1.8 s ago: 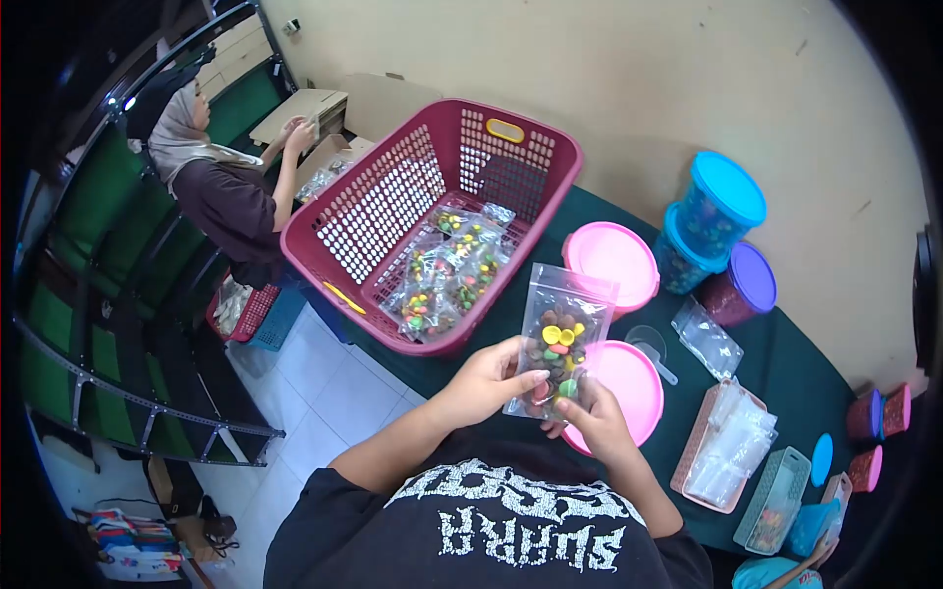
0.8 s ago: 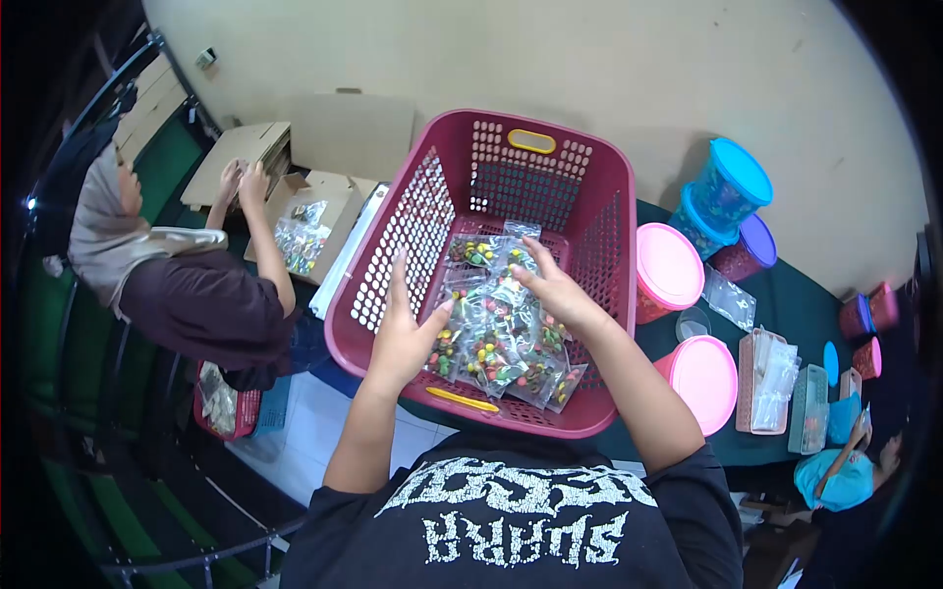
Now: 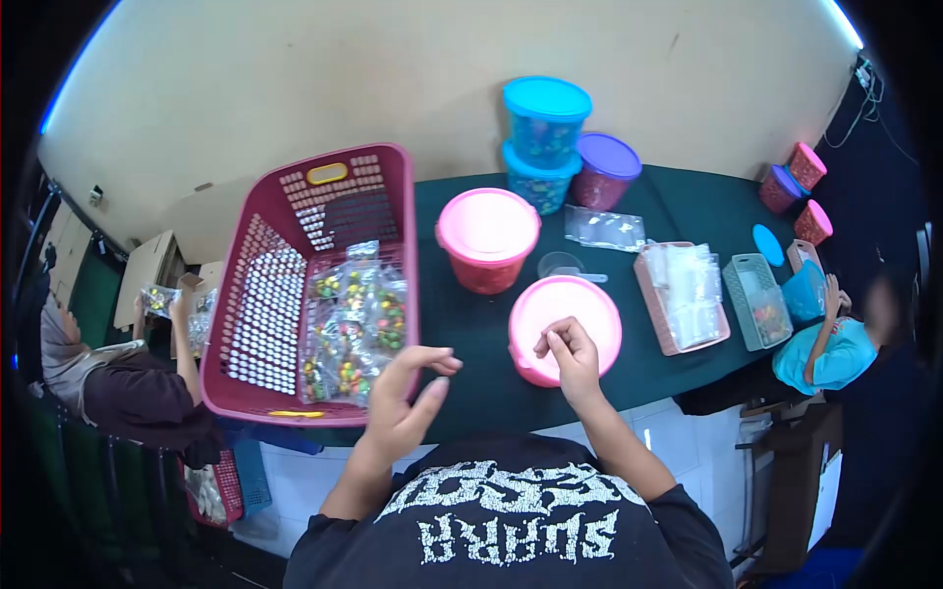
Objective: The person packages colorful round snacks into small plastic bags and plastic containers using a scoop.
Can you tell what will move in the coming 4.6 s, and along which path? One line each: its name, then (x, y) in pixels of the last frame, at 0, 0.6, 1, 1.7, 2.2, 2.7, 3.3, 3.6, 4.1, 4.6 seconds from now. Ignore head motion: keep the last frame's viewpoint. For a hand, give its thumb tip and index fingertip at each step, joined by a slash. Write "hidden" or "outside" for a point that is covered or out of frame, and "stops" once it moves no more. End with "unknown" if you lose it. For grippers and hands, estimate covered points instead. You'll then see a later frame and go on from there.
clear zip bag for snacks: hidden hidden hidden (693, 323) (701, 320) (702, 325) (718, 317) (737, 313) (704, 338) (671, 364)
left hand: (440, 383)/(445, 352) (627, 371)/(627, 355) (658, 355)/(656, 344) (691, 342)/(678, 320) (695, 328)/(687, 328) (698, 320)/(696, 324) (691, 327)/(680, 324) (744, 343)/(740, 293) (703, 346)/(697, 306) (677, 368)/(668, 330)
right hand: (549, 334)/(545, 335) (653, 372)/(649, 375) (692, 347)/(688, 349) (701, 334)/(716, 307) (710, 326)/(715, 312) (699, 331)/(698, 318) (747, 294)/(747, 291) (734, 301)/(734, 296) (706, 334)/(699, 334) (675, 353)/(680, 356)

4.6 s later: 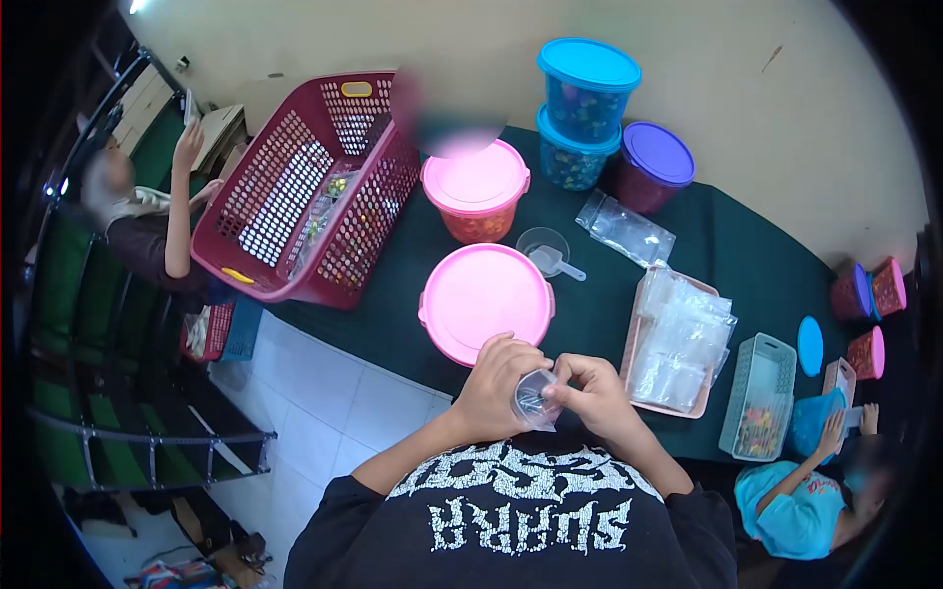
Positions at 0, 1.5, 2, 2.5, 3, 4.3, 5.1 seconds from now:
clear zip bag for snacks: (536, 401) (399, 301) (410, 307) (421, 306) (421, 307) (423, 319) (412, 316)
round pink lid: (486, 303) (479, 226) (473, 176) stops
pink plastic snack bucket: (486, 314) (486, 314) (486, 314) (486, 314) (487, 325) (475, 327) (469, 326)
translucent plastic scoop: (554, 264) (554, 264) (554, 264) (553, 265) (548, 318) (494, 336) (474, 323)
left hand: (551, 411)/(547, 358) (414, 310)/(403, 278) (424, 320)/(413, 288) (437, 315)/(425, 287) (437, 317)/(430, 287) (436, 331)/(435, 300) (428, 328)/(424, 297)
right hand: (542, 390)/(554, 398) (465, 277)/(476, 268) (466, 222)/(471, 207) (568, 284)/(585, 280) (580, 349)/(579, 349) (500, 368)/(502, 356) (492, 348)/(480, 344)

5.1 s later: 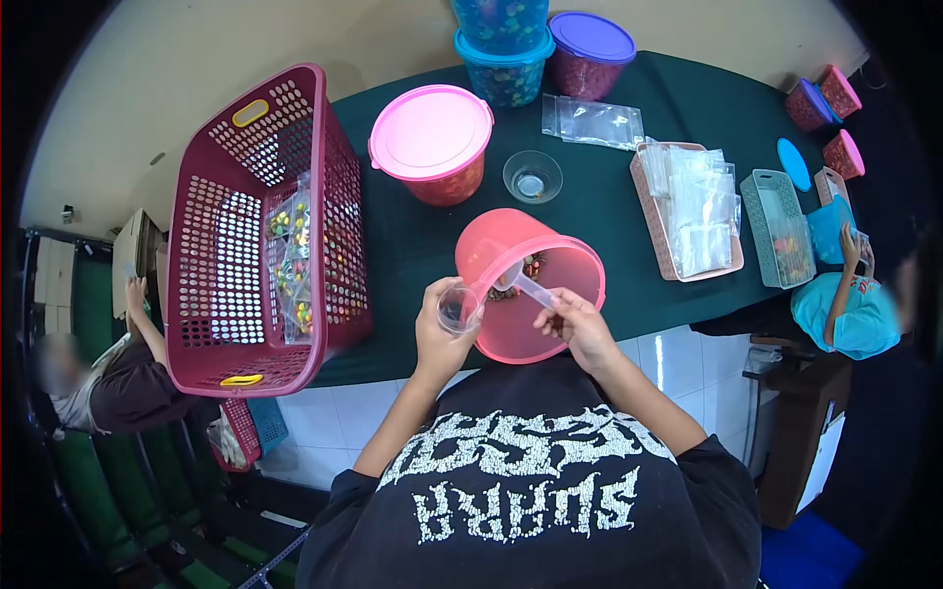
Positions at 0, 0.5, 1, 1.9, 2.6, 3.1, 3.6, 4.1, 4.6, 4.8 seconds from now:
clear zip bag for snacks: (457, 309) (421, 305) (437, 318) (460, 335) (467, 370) (428, 308) (451, 307) (451, 312) (462, 319) (464, 317)
pink plastic snack bucket: (528, 287) (505, 295) (505, 295) (505, 295) (505, 295) (505, 295) (513, 296) (519, 298) stops
translucent plastic scoop: (522, 281) (525, 272) (538, 290) (523, 304) (453, 377) (553, 291) (534, 281) (504, 305) (530, 297) (507, 315)
left hand: (482, 312)/(459, 282) (438, 291)/(418, 273) (460, 323)/(438, 292) (493, 353)/(474, 287) (480, 410)/(522, 361) (454, 314)/(432, 292) (474, 313)/(461, 286) (474, 319)/(461, 290) (483, 331)/(471, 293) (484, 331)/(474, 293)
right hand: (555, 297)/(539, 299) (594, 273)/(578, 289) (609, 265)/(596, 278) (592, 265)/(603, 288) (479, 374)/(481, 351) (581, 280)/(588, 278) (542, 303)/(552, 300) (524, 319)/(535, 313) (543, 310)/(554, 307) (524, 323)/(543, 326)

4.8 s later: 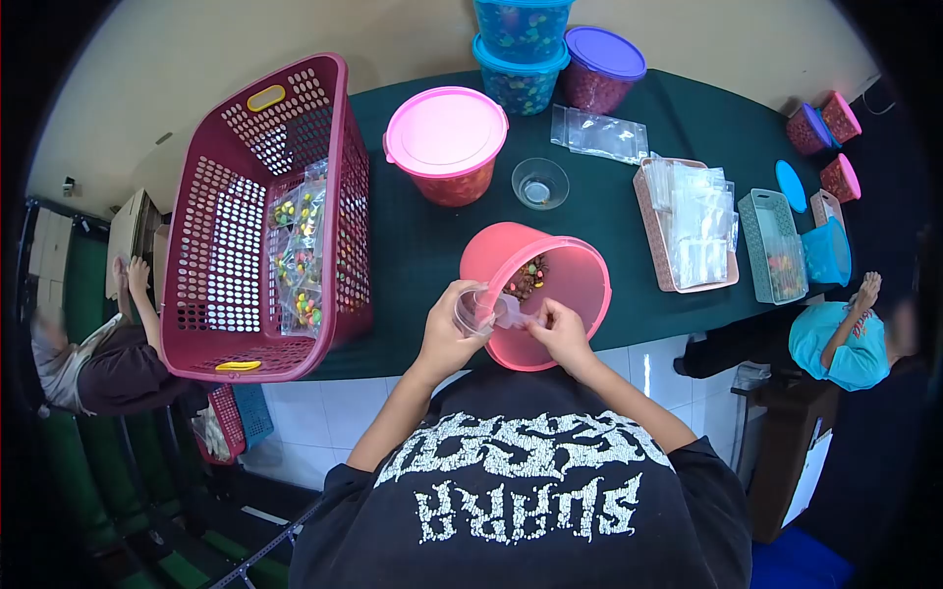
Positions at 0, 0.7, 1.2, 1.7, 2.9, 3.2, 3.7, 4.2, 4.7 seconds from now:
clear zip bag for snacks: (471, 314) (425, 300) (436, 304) (469, 324) (476, 356) (461, 321) (413, 347) (481, 334) (596, 313)
pink plastic snack bucket: (535, 296) (508, 277) stops
translucent plastic scoop: (513, 314) (539, 268) (544, 278) (530, 301) (513, 314) (608, 171) (567, 190) (552, 195) (552, 195)
left hand: (491, 328)/(483, 290) (447, 298)/(432, 274) (455, 317)/(426, 279) (485, 342)/(469, 286) (469, 369)/(540, 328) (434, 282)/(497, 250) (374, 333)/(402, 283) (429, 325)/(460, 278) (593, 313)/(572, 291)
right hand: (527, 324)/(546, 328) (599, 279)/(602, 284) (606, 267)/(615, 265) (592, 265)/(606, 259) (584, 278)/(590, 258) (680, 148)/(686, 147) (596, 193)/(599, 191) (589, 193)/(598, 179) (617, 297)/(617, 283)

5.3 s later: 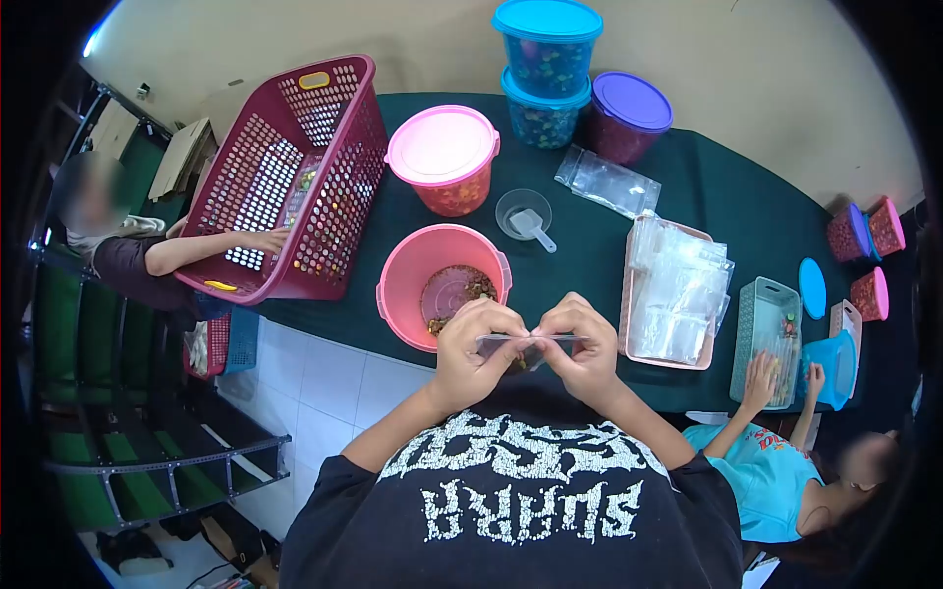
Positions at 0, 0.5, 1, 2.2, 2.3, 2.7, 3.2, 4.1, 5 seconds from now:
clear zip bag for snacks: (526, 350) (515, 349) (525, 355) (521, 349) (521, 347) (527, 317) (521, 320) (498, 299) (242, 231)
left hand: (526, 342)/(517, 335) (492, 335)/(491, 333) (508, 339)/(501, 334) (501, 336)/(495, 337) (500, 328)/(495, 329) (463, 330)/(425, 297) (509, 349)/(513, 335) (412, 291)/(416, 277) (223, 270)/(230, 240)
right hand: (534, 342)/(540, 334) (537, 336)/(545, 329) (537, 343)/(548, 337) (555, 327)/(559, 316) (557, 324)/(564, 317) (554, 311)/(568, 315) (516, 347)/(529, 327) (494, 352)/(495, 307) (229, 263)/(249, 225)

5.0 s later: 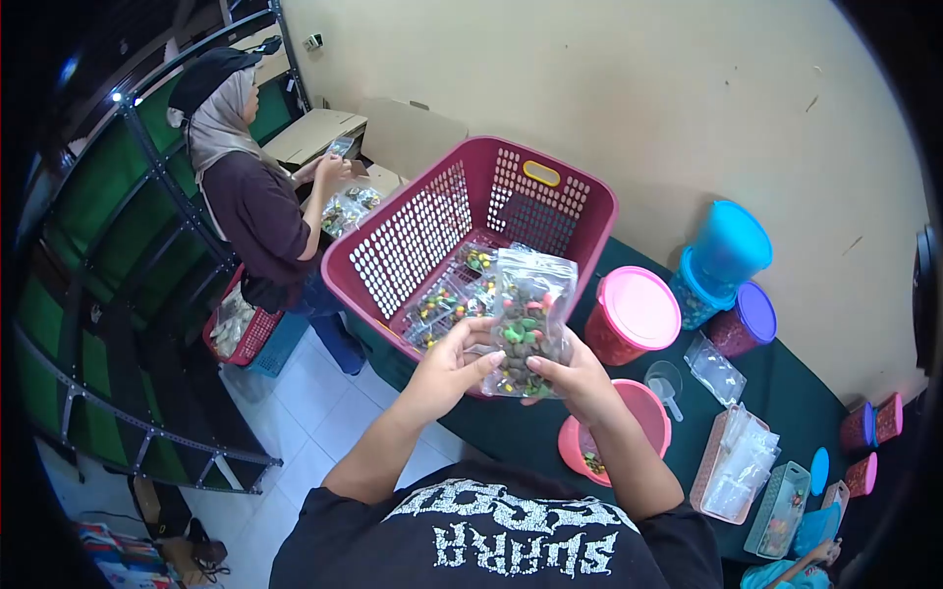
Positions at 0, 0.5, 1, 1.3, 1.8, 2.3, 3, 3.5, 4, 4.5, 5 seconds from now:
clear zip bag for snacks: (528, 324) (460, 261) (476, 308) hidden hidden hidden hidden hidden hidden hidden hidden
round pink lid: (641, 306) (641, 306) (643, 306) (643, 305) (635, 425) (624, 431) (629, 426) (628, 428) (627, 429) (624, 433) (621, 435)
left hand: (499, 358)/(498, 321) (435, 292)/(426, 264) (434, 291)/(430, 268) (419, 294)/(420, 277) (600, 412)/(606, 391) (590, 408)/(593, 392) (595, 401)/(597, 386) (594, 403)/(597, 388) (594, 405)/(598, 389) (619, 418)/(618, 385) (627, 424)/(622, 390)
right hand: (530, 361)/(531, 320) (477, 276)/(491, 266) (625, 347)/(632, 333) (631, 345)/(636, 337) (615, 476)/(620, 474) (595, 488)/(605, 476) (604, 480)/(613, 471) (602, 482)/(609, 473) (599, 484)/(606, 474) (630, 444)/(645, 418) (634, 429)/(660, 397)

